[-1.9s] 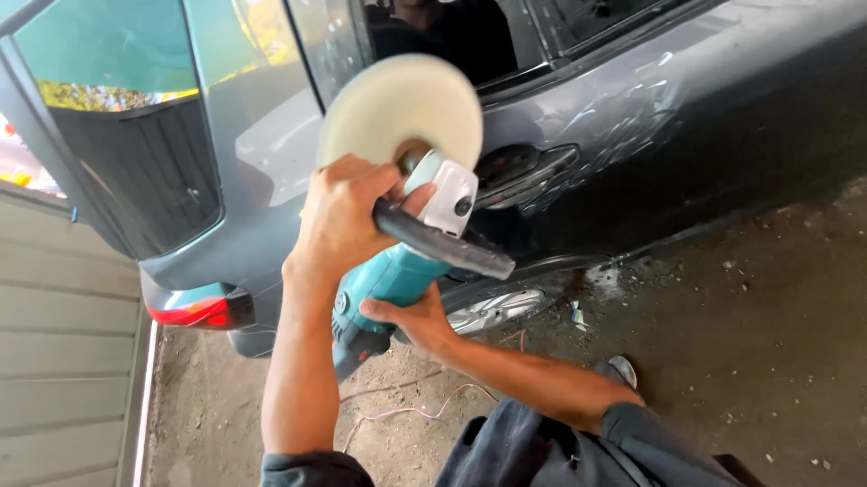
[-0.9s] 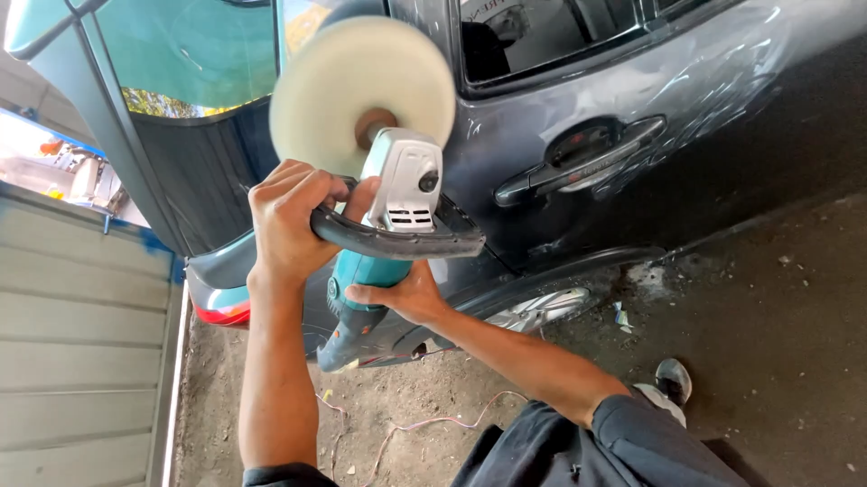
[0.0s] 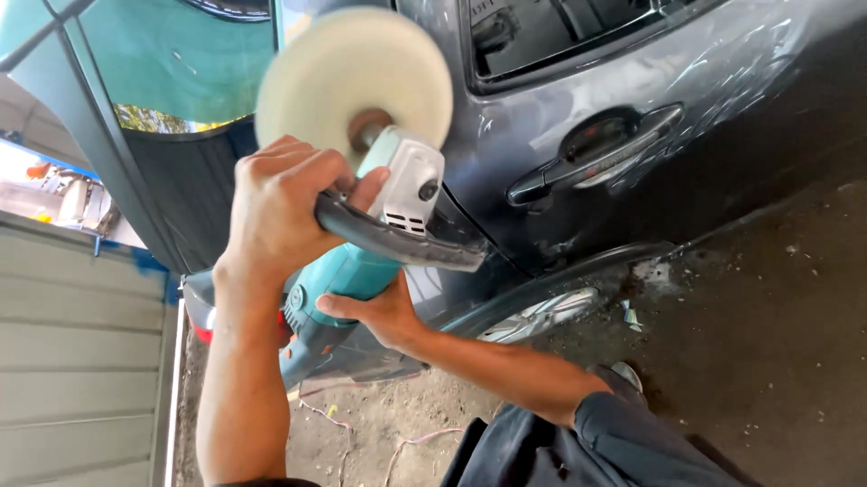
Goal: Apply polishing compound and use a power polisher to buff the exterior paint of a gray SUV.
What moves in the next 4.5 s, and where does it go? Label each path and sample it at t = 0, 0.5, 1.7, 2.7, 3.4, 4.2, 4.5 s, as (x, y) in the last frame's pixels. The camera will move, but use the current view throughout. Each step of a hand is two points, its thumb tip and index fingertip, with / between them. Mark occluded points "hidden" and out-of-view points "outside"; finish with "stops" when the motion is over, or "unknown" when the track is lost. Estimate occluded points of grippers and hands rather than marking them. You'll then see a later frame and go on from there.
teal power polisher with white pad: (383, 206) (419, 214) (446, 234) (424, 259) (449, 279) (444, 226) (476, 242)
left hand: (377, 176)/(336, 192) (427, 182)/(387, 191) (463, 193)/(423, 203) (438, 234)/(398, 245) (464, 258)/(431, 265) (460, 194)/(419, 206) (485, 206)/(450, 218)
right hand: (322, 305)/(339, 262) (348, 301)/(360, 264) (382, 314)/(391, 278) (358, 343)/(370, 310) (394, 352)/(407, 318) (378, 317)/(387, 279) (423, 333)/(427, 295)

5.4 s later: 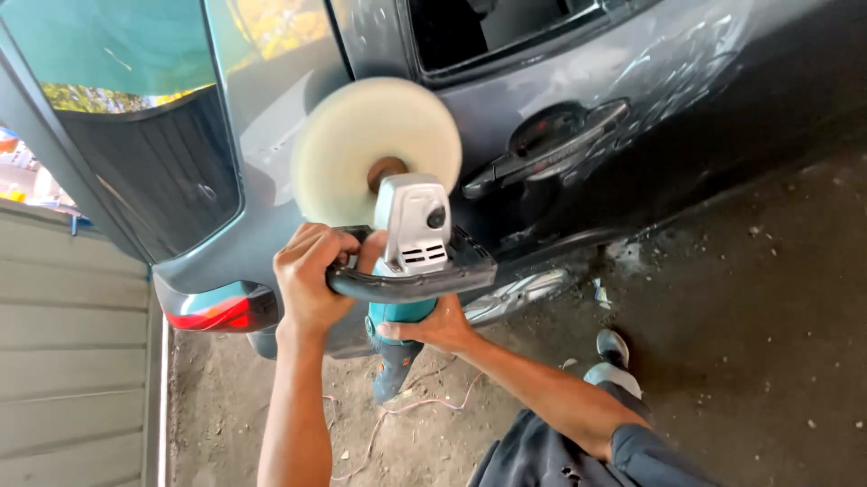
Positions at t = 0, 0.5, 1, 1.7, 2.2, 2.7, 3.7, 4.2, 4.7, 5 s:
teal power polisher with white pad: (406, 237) (439, 220) (421, 237) (428, 238) (473, 193) (400, 206) (406, 204) (281, 209) (224, 158) (205, 122)
left hand: (375, 234)/(347, 251) (424, 226)/(394, 240) (405, 243)/(379, 258) (374, 270)/(377, 287) (420, 224)/(425, 244) (357, 237)/(364, 255) (363, 233)/(364, 252) (246, 244)/(232, 264) (156, 188)/(153, 218) (119, 150)/(130, 187)
right hand: (384, 331)/(387, 288) (405, 318)/(415, 283) (402, 333)/(407, 287) (480, 325)/(469, 239) (514, 285)/(513, 194) (441, 286)/(449, 209) (454, 286)/(456, 212) (331, 288)/(324, 227) (277, 259)/(277, 201) (256, 232)/(272, 147)

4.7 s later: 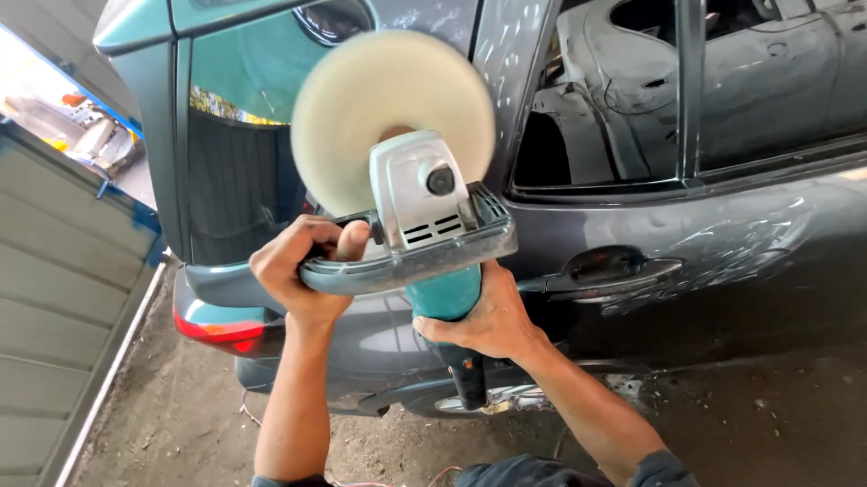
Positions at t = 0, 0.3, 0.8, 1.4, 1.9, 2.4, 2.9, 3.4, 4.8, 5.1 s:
teal power polisher with white pad: (423, 210) (430, 174) (460, 82) (458, 137) (437, 246) (443, 243) (460, 153) (438, 283) (378, 122) (396, 216)
left hand: (363, 219)/(336, 245) (356, 175)/(333, 209) (357, 37)/(334, 99) (371, 121)/(354, 168) (378, 264)/(355, 284) (404, 241)/(363, 254) (407, 106)/(344, 130) (402, 283)/(361, 289) (321, 34)/(235, 52) (376, 191)/(322, 183)
right hand: (422, 324)/(434, 262) (423, 292)/(459, 212) (449, 235)/(493, 134) (458, 271)/(500, 166) (440, 355)/(467, 284) (401, 352)/(418, 296) (397, 282)/(448, 196) (383, 381)/(407, 332) (281, 242)/(365, 165) (299, 302)/(360, 246)

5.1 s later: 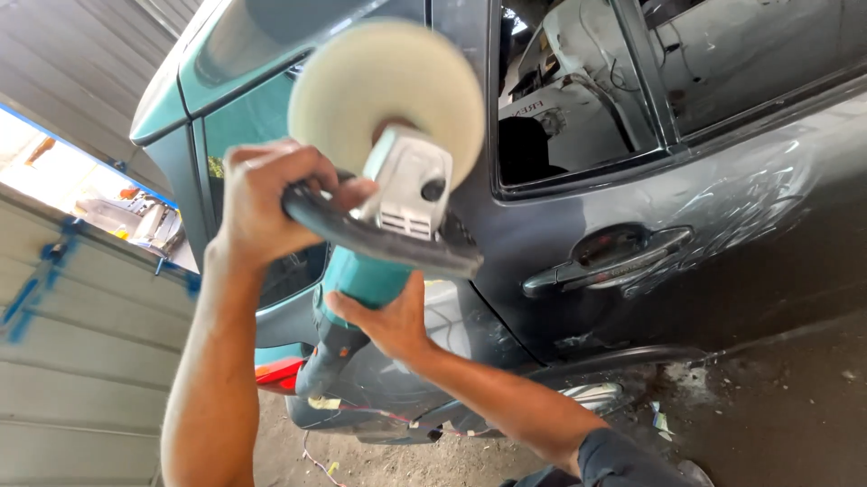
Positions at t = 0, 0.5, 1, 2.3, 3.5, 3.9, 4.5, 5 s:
teal power polisher with white pad: (393, 210) (404, 243) (387, 165) (431, 281) (399, 145) (377, 114) (427, 222) (426, 253)
left hand: (368, 189)/(327, 192) (396, 238)/(351, 233) (344, 131)/(302, 145) (449, 285)/(401, 283) (342, 88)/(300, 95) unknown
right hand: (333, 297)/(375, 245) (340, 323)/(361, 294) (326, 264)/(370, 206) (372, 362)/(393, 322) (343, 244)/(386, 179) (324, 198)/(364, 141) (369, 308)/(398, 264) (374, 335)/(397, 294)

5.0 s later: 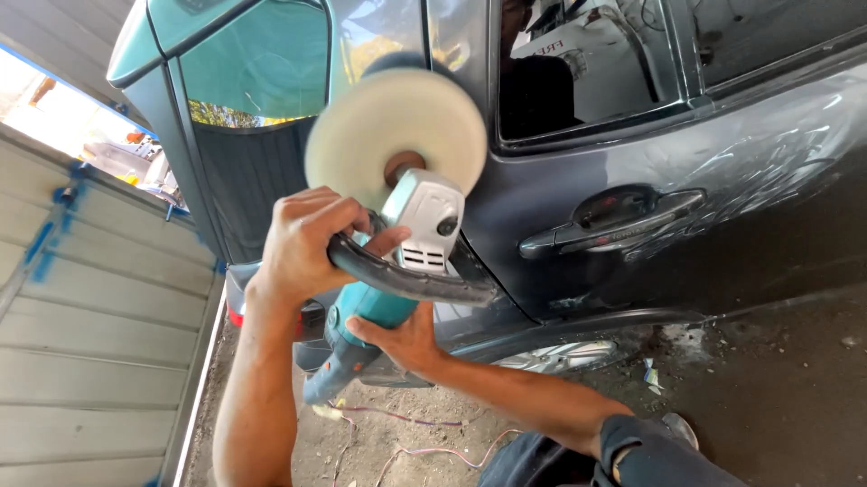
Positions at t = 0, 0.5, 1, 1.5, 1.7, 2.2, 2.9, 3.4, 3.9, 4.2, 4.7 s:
teal power polisher with white pad: (406, 237) (371, 114) (362, 96) (403, 230) (421, 259) (510, 250) (689, 193) (796, 178) (832, 190) (855, 175) (769, 196)
left hand: (401, 233)/(353, 236) (325, 64)/(269, 73) (301, 46)/(253, 37) (406, 232)/(350, 233) (435, 266)/(384, 264) (541, 251)/(482, 244) (775, 189)/(712, 175) (858, 173)/(800, 171) (825, 216)/(798, 227) (834, 208)/(806, 231) (756, 230)/(741, 257)
right hand: (353, 320)/(379, 275) (304, 224)/(345, 164) (296, 202)/(340, 133) (344, 313)/(363, 279) (369, 333)/(398, 293) (440, 320)/(459, 285) (587, 271)/(591, 249) (726, 273)/(727, 232) (863, 281)/(838, 222) outside (852, 263)/(804, 190)

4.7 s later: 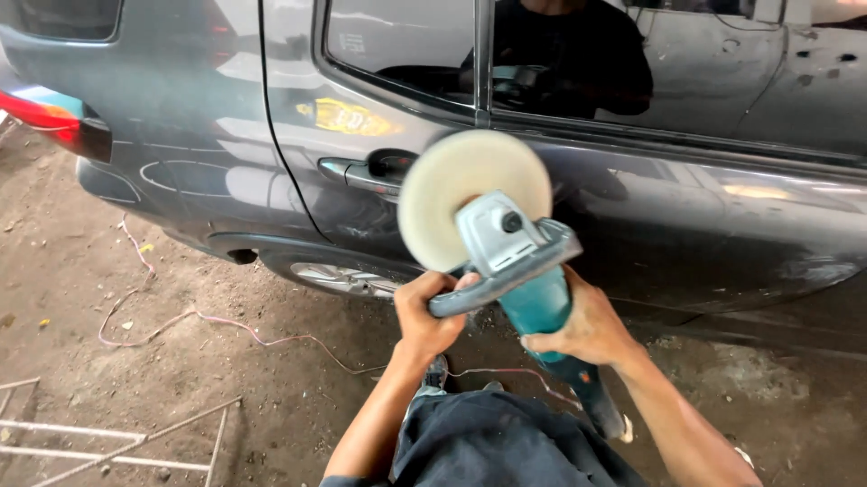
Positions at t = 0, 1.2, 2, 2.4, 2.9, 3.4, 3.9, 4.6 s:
teal power polisher with white pad: (509, 257) (471, 252) (396, 238) (542, 294) (513, 320) (479, 322) (466, 323) (431, 327)
left hand: (474, 279)/(456, 296) (429, 275)/(413, 296) (352, 266)/(341, 285) (504, 338)/(485, 339) (545, 399)/(528, 366) (514, 371)/(503, 364) (500, 369)/(487, 363) (462, 369)/(450, 367)
right hand: (528, 340)/(546, 267) (489, 349)/(517, 276) (413, 328)/(439, 253) (550, 379)/(576, 330) (542, 395)/(563, 326) (517, 393)/(526, 323) (509, 388)/(513, 323) (466, 387)/(472, 322)

